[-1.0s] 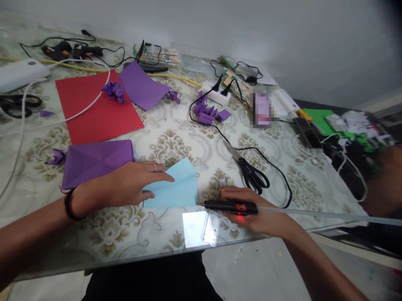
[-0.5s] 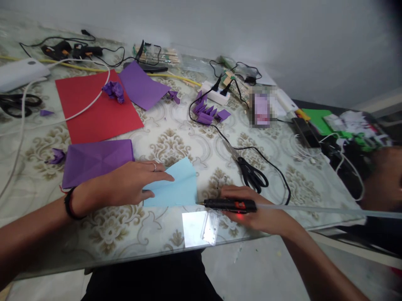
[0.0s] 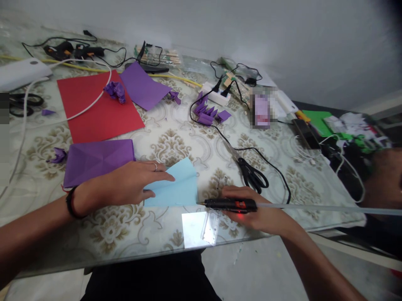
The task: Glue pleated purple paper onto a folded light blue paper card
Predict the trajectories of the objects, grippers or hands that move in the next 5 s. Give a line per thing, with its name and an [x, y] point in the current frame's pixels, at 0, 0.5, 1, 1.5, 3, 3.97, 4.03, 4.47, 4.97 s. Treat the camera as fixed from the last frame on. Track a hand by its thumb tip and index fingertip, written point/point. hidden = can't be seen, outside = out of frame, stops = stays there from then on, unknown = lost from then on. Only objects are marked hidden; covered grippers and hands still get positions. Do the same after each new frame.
light blue folded paper card: [174, 186] [175, 186] [174, 186] [174, 183] [173, 168] [174, 168] [174, 168] [170, 172] [170, 168]
black hot glue gun with long glue stick: [234, 205] [233, 203] [231, 199] [229, 191] [224, 180] [222, 182] [216, 184] [200, 190] [174, 178]
left hand: [151, 191]/[172, 181] [152, 191]/[172, 181] [152, 190]/[172, 181] [153, 179]/[174, 176] [160, 176]/[167, 178] [153, 168]/[167, 175] [151, 167]/[167, 174] [148, 165]/[166, 173] unknown
right hand: [221, 208]/[235, 214] [222, 208]/[228, 211] [221, 204]/[222, 201] [217, 196]/[213, 188] [214, 184]/[222, 190] [207, 187]/[220, 191] [203, 189]/[218, 194] [190, 195]/[202, 199] [165, 183]/[175, 188]

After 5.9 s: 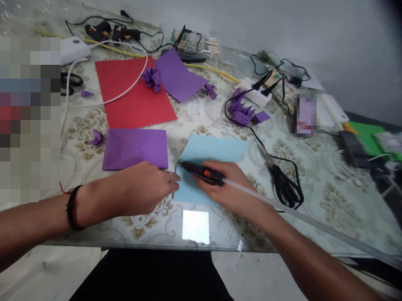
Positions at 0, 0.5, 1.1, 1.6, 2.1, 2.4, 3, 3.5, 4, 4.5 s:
light blue folded paper card: [205, 161] [204, 166] stops
black hot glue gun with long glue stick: [205, 173] [206, 179] [207, 187] [209, 204] [210, 213] [210, 216] [212, 214] [221, 207] [236, 199] [249, 190]
left hand: [156, 187]/[168, 193] [161, 168]/[176, 171] [170, 170]/[186, 167] [170, 171]/[185, 170] [172, 169]/[186, 170] [175, 170]/[188, 173] [174, 169]/[186, 175] [172, 169]/[188, 175] [177, 170]/[184, 178] [173, 169]/[188, 174]
right hand: [197, 178]/[209, 183] [199, 183]/[210, 190] [203, 191]/[212, 197] [208, 208]/[219, 213] [211, 216]/[220, 222] [212, 218]/[217, 223] [213, 217]/[221, 224] [217, 211]/[226, 217] [228, 203]/[232, 209] [238, 193]/[246, 202]

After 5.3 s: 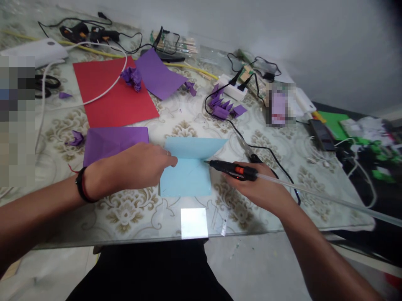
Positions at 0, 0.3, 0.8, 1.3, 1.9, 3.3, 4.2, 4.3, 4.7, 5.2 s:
black hot glue gun with long glue stick: [235, 170] [236, 173] [221, 178] [215, 180] [190, 169] [211, 183] [246, 203] [250, 204] [255, 208] [254, 209]
left hand: [155, 164]/[171, 169] [153, 164]/[169, 169] [158, 165]/[172, 170] [163, 160]/[174, 170] [174, 150]/[176, 142] [172, 147]/[161, 156] [171, 147]/[155, 153] [171, 147]/[155, 153] stops
right hand: [225, 173]/[235, 182] [220, 177]/[233, 182] [209, 180]/[222, 187] [204, 183]/[217, 190] [183, 173]/[193, 178] [204, 186]/[212, 194] [232, 202]/[234, 202] [235, 204]/[237, 206] [239, 209]/[244, 214] [237, 207]/[239, 211]

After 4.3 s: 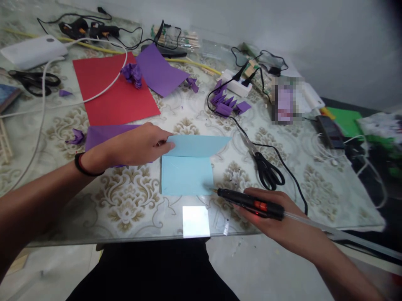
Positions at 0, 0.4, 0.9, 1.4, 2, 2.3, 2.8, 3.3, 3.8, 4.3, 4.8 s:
light blue folded paper card: [189, 160] [189, 160] [189, 160] [189, 160] [189, 164] [189, 165] [188, 167] [191, 173] [195, 175] [189, 176] [189, 174]
black hot glue gun with long glue stick: [253, 204] [259, 208] [258, 208] [253, 207] [258, 203] [247, 195] [238, 186] [256, 158] [244, 154] stops
left hand: [172, 145]/[155, 152] [171, 148]/[157, 154] [171, 148]/[156, 155] [176, 151]/[178, 144] [177, 153]/[186, 142] [177, 151]/[178, 153] [177, 150]/[170, 160] [187, 165]/[188, 158] [186, 184]/[190, 172] [176, 187]/[185, 176] [174, 186]/[187, 175]
right hand: [237, 203]/[240, 205] [242, 208]/[247, 214] [240, 206]/[242, 211] [235, 205]/[232, 209] [239, 203]/[241, 204] [229, 196]/[232, 200] [221, 187]/[235, 196] [257, 165]/[251, 158] [227, 187]/[227, 164] [200, 194]/[197, 183] [199, 192]/[198, 185]

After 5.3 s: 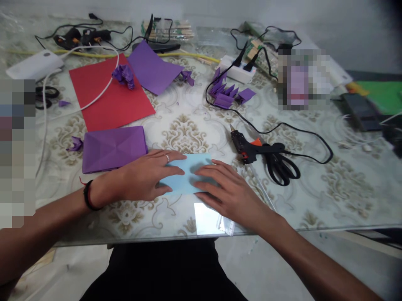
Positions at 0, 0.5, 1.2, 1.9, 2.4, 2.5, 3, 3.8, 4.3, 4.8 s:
left hand: [170, 187]/[182, 175] [168, 187]/[183, 176] [159, 183]/[188, 186] [163, 191]/[189, 195] [175, 186]/[191, 173] [174, 182]/[193, 169] [178, 188]/[194, 171] [168, 207]/[172, 172] [160, 207]/[167, 177] [150, 205]/[165, 191]
right hand: [198, 191]/[194, 187] [198, 192]/[192, 193] [215, 203]/[200, 195] [226, 199]/[209, 191] [228, 190]/[206, 183] [228, 188]/[205, 180] [227, 181]/[203, 167] [232, 185]/[203, 169] [231, 186]/[203, 175] [229, 190]/[204, 182]

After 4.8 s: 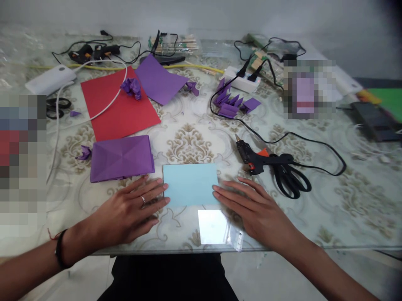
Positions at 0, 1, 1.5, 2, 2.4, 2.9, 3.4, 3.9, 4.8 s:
light blue folded paper card: [191, 185] [206, 167] [188, 176] [177, 185] [178, 189] [177, 195] [176, 195] [179, 188] [179, 181]
left hand: [155, 216]/[170, 202] [162, 189]/[152, 152] [164, 166]/[164, 182] [150, 156]/[150, 175] [171, 171]/[172, 181] [169, 170]/[171, 185] [162, 166]/[157, 183] [173, 174]/[175, 182] [176, 183]/[169, 193]
right hand: [236, 202]/[210, 193] [223, 167]/[226, 172] [205, 160]/[212, 179] [187, 172]/[196, 188] [182, 172]/[185, 183] [184, 173]/[185, 182] [191, 163]/[206, 184] [180, 176]/[183, 183] [177, 180]/[183, 192]

